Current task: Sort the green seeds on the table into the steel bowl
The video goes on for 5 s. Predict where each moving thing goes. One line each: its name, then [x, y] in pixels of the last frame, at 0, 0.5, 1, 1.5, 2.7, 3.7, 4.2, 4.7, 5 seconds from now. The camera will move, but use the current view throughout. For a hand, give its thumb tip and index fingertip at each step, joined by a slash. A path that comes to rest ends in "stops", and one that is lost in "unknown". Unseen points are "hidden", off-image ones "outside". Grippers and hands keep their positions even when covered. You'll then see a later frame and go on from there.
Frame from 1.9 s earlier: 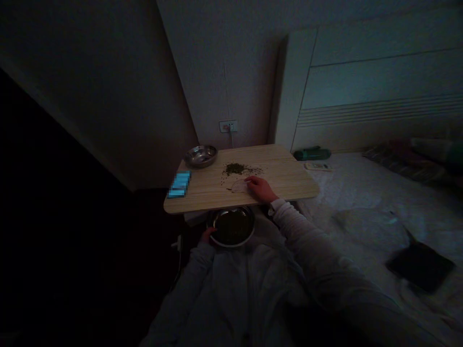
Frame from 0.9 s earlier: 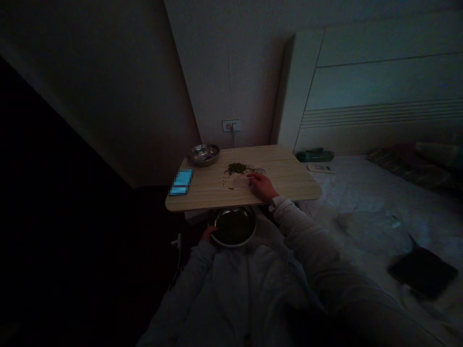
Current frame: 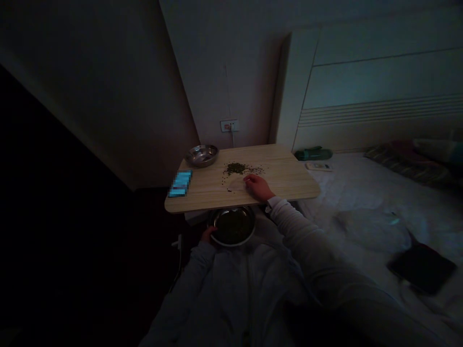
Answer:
clear plastic scraper: [238, 184] [240, 186] [237, 189] [236, 192] [221, 194] [235, 185] stops
right hand: [247, 182]/[242, 181] [248, 182]/[245, 183] [246, 185]/[243, 186] [244, 188]/[243, 190] [229, 192]/[225, 190] [244, 182]/[240, 182] stops

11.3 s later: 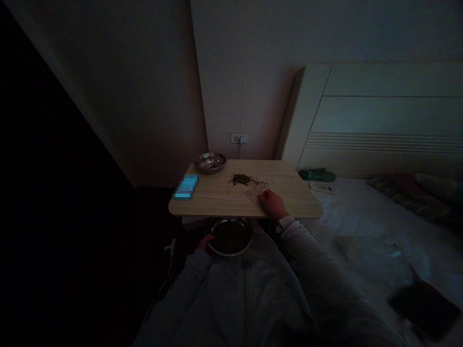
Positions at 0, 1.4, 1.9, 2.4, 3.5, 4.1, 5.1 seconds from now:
clear plastic scraper: [252, 195] [251, 171] [246, 172] [236, 177] [232, 191] [233, 199] [267, 191]
pile of green seeds: [242, 179] [242, 179] [242, 179] [237, 179] [234, 183] [236, 186] [236, 187]
right hand: [260, 195]/[262, 198] [257, 171]/[256, 172] [253, 172]/[251, 173] [242, 176]/[240, 176] [242, 199]/[241, 200] [243, 207]/[243, 206] [274, 191]/[274, 193]

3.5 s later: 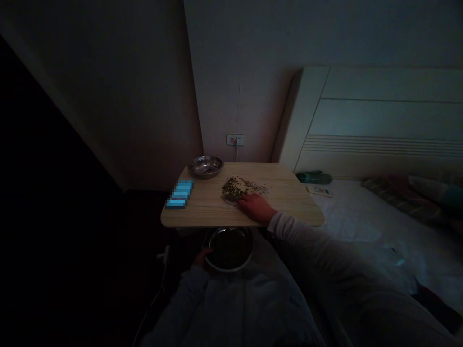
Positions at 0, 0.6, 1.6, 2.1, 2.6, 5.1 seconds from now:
clear plastic scraper: [230, 199] [232, 207] [267, 198] [265, 213] [264, 208] [257, 198]
steel bowl with green seeds: [228, 248] [228, 247] [238, 249] [244, 250] [238, 250] [234, 247]
right hand: [241, 207]/[240, 207] [243, 216]/[242, 214] [275, 198]/[275, 201] [274, 215]/[274, 217] [270, 207]/[268, 208] [266, 201]/[263, 199]

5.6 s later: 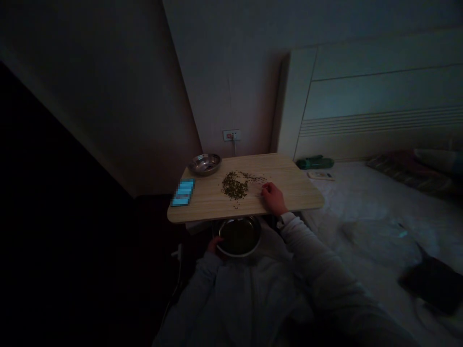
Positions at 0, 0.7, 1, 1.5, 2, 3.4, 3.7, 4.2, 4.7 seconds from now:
clear plastic scraper: [255, 189] [254, 191] [253, 191] [251, 194] [251, 195] [249, 197] stops
right hand: [264, 190]/[261, 188] [262, 191]/[259, 191] [261, 191]/[258, 192] [260, 192]/[258, 193] [259, 191]/[257, 193] [257, 194]/[255, 194] stops

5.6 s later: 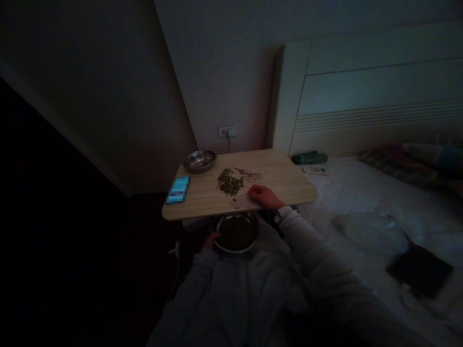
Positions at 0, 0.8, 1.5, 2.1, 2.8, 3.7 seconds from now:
right hand: [250, 196]/[248, 197] [250, 198]/[249, 198] [250, 191]/[248, 192] [247, 194]/[246, 195] [247, 197]/[246, 197] [252, 187]/[250, 187]

